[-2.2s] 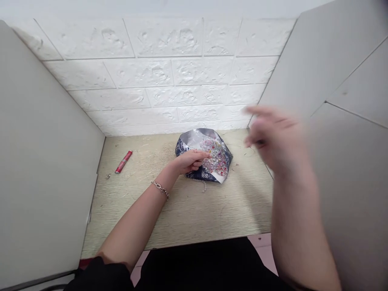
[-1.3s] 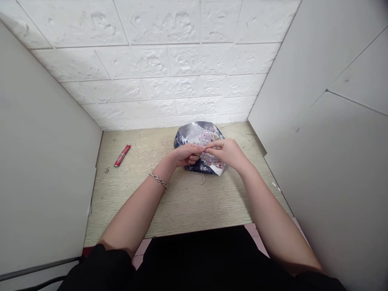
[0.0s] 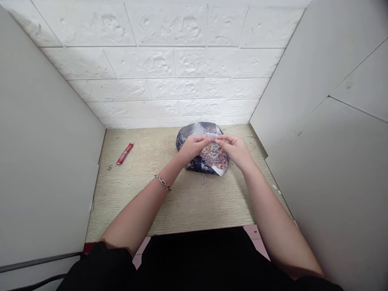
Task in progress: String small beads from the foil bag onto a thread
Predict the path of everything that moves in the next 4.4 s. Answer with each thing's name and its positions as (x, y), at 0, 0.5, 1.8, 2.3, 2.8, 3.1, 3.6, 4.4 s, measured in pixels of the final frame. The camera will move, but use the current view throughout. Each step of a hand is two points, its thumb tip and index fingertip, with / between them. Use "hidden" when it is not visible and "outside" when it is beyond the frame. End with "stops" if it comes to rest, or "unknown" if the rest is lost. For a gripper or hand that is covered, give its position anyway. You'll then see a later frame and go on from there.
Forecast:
left hand: (214, 140)/(215, 145) (214, 142)/(214, 148) (213, 144)/(212, 149) (213, 144)/(212, 149) (213, 144)/(212, 150) (213, 145)/(212, 150) (212, 145)/(211, 150) (213, 145)/(209, 154)

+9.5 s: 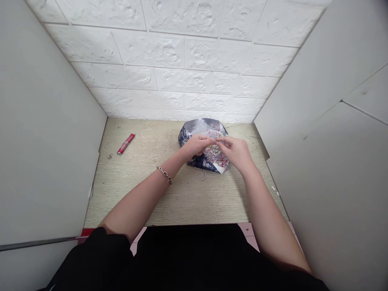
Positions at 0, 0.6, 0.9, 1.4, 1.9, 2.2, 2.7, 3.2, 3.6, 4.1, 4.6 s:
left hand: (218, 141)/(209, 147) (218, 142)/(207, 147) (217, 143)/(212, 147) (217, 143)/(209, 148) (217, 144)/(210, 149) (217, 142)/(210, 147) (216, 144)/(211, 148) (217, 143)/(215, 148) (217, 144)/(217, 147) (216, 145)/(216, 145) (217, 144)/(217, 142)

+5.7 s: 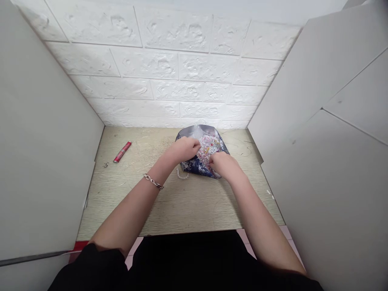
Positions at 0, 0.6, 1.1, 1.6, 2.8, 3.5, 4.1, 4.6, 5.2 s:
foil bag of colorful beads: (202, 151) (202, 150) (200, 148) (200, 149) (195, 152) stops
left hand: (199, 147)/(195, 153) (195, 150)/(191, 157) (190, 155)/(186, 159) (184, 162)/(179, 166) (177, 162)/(170, 164) (179, 161)/(172, 164) stops
right hand: (214, 165)/(212, 167) (218, 140)/(220, 144) (216, 139)/(217, 142) (198, 153)/(198, 154) (190, 150)/(190, 151) (179, 150)/(180, 151) (193, 155)/(190, 155) (189, 159)/(188, 159) (183, 151)/(182, 153)

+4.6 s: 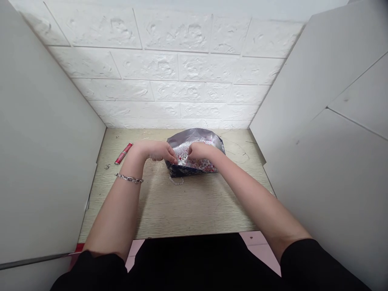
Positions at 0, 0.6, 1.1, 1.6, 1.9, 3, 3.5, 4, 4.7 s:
right hand: (190, 160)/(189, 160) (183, 152)/(183, 154) (187, 142)/(190, 145) (187, 156)/(189, 158) (193, 138)/(193, 139) (188, 153)/(187, 156) (187, 155)/(187, 157) (197, 132)/(197, 135) (187, 158)/(188, 160)

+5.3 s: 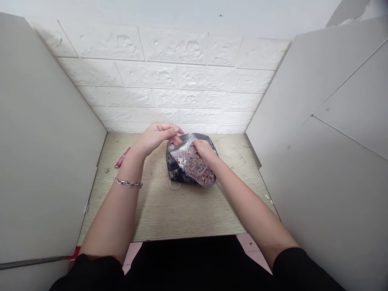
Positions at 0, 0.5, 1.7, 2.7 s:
left hand: (180, 130)/(184, 134) (159, 108)/(167, 111) (200, 149)/(200, 157) (198, 149)/(195, 159)
right hand: (192, 145)/(193, 148) (197, 135)/(198, 143) (201, 143)/(200, 144) (196, 150)/(195, 151)

